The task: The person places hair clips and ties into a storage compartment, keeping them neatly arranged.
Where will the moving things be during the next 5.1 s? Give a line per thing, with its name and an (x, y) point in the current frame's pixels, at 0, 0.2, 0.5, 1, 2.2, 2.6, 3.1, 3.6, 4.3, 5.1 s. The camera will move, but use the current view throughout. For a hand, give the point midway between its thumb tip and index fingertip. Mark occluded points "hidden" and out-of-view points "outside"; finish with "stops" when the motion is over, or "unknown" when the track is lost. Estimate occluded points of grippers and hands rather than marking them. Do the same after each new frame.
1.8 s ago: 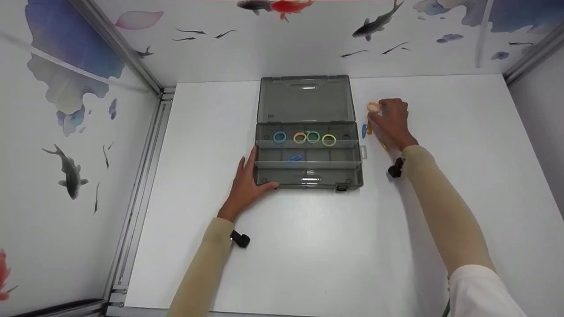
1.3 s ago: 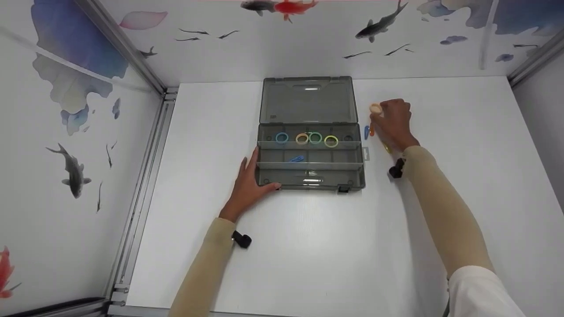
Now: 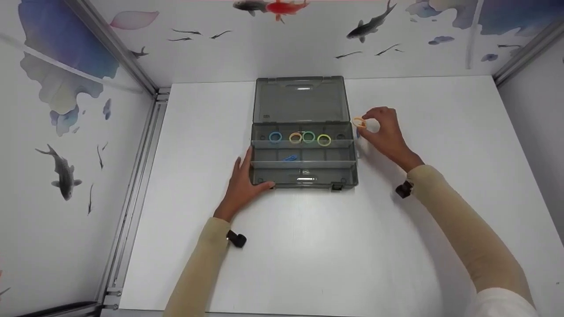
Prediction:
peach hair tie: (359, 122) (356, 127) (348, 132) (329, 133) (283, 132) (271, 133) (262, 133) stops
right hand: (363, 126) (360, 130) (353, 136) (334, 137) (289, 135) (277, 136) (268, 135) (268, 135) (283, 135) (306, 145)

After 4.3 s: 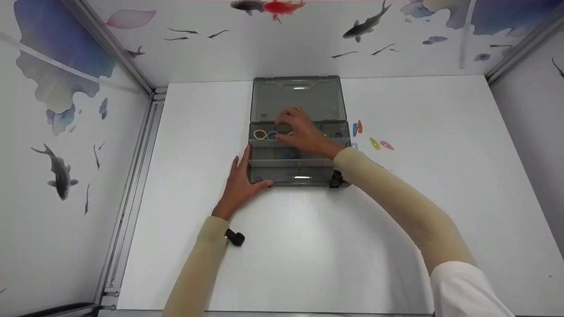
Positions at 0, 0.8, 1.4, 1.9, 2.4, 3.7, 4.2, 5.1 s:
right hand: (281, 133) (303, 144) (328, 145) (356, 145) (387, 146) stops

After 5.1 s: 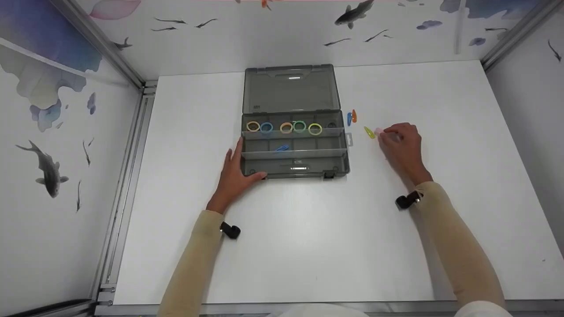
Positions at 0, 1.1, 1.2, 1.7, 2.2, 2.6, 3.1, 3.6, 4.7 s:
pink hair clip: (380, 131) (339, 136) (335, 138) (327, 142) (327, 142) (327, 152) stops
right hand: (384, 135) (345, 141) (342, 142) (333, 146) (333, 146) (334, 145) (344, 139) (356, 134) (370, 133)

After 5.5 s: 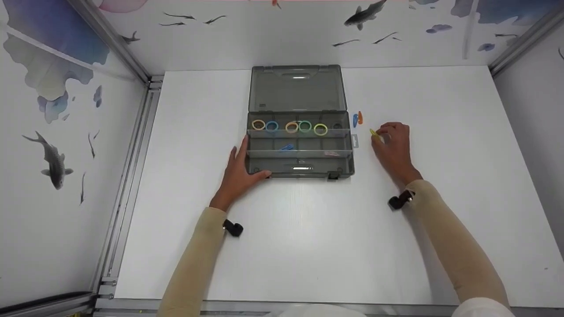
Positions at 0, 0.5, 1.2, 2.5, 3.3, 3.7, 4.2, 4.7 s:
yellow hair clip: (375, 133) (375, 131) (371, 123) (322, 128) (297, 128) (285, 134) (271, 138) (259, 142)
right hand: (377, 138) (379, 136) (375, 128) (328, 132) (305, 132) (291, 136) (277, 139) (266, 143)

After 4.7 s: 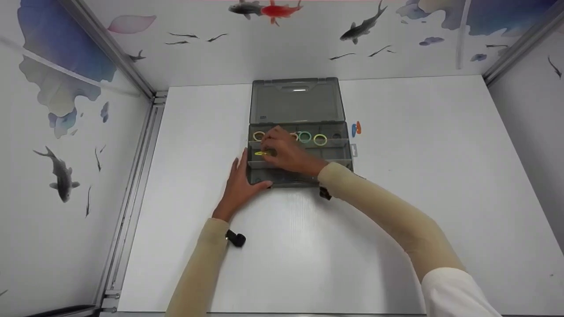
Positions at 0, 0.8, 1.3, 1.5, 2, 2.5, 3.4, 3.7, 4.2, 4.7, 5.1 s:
right hand: (267, 154) (266, 153) (287, 146) (294, 149) (318, 148) (337, 146) (360, 129) stops

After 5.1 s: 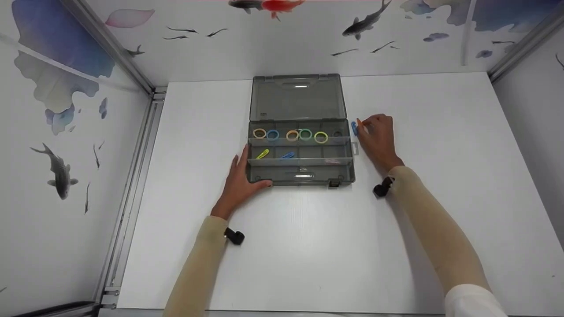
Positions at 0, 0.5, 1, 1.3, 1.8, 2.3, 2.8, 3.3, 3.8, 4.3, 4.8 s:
orange hair clip: (360, 123) (360, 123) (362, 124) (362, 126) (359, 129) (344, 138) (329, 144) (313, 151) (305, 152) (302, 154) (304, 159)
right hand: (363, 128) (365, 129) (368, 128) (368, 131) (366, 133) (350, 141) (336, 148) (321, 153) (312, 154) (308, 156) (314, 155)

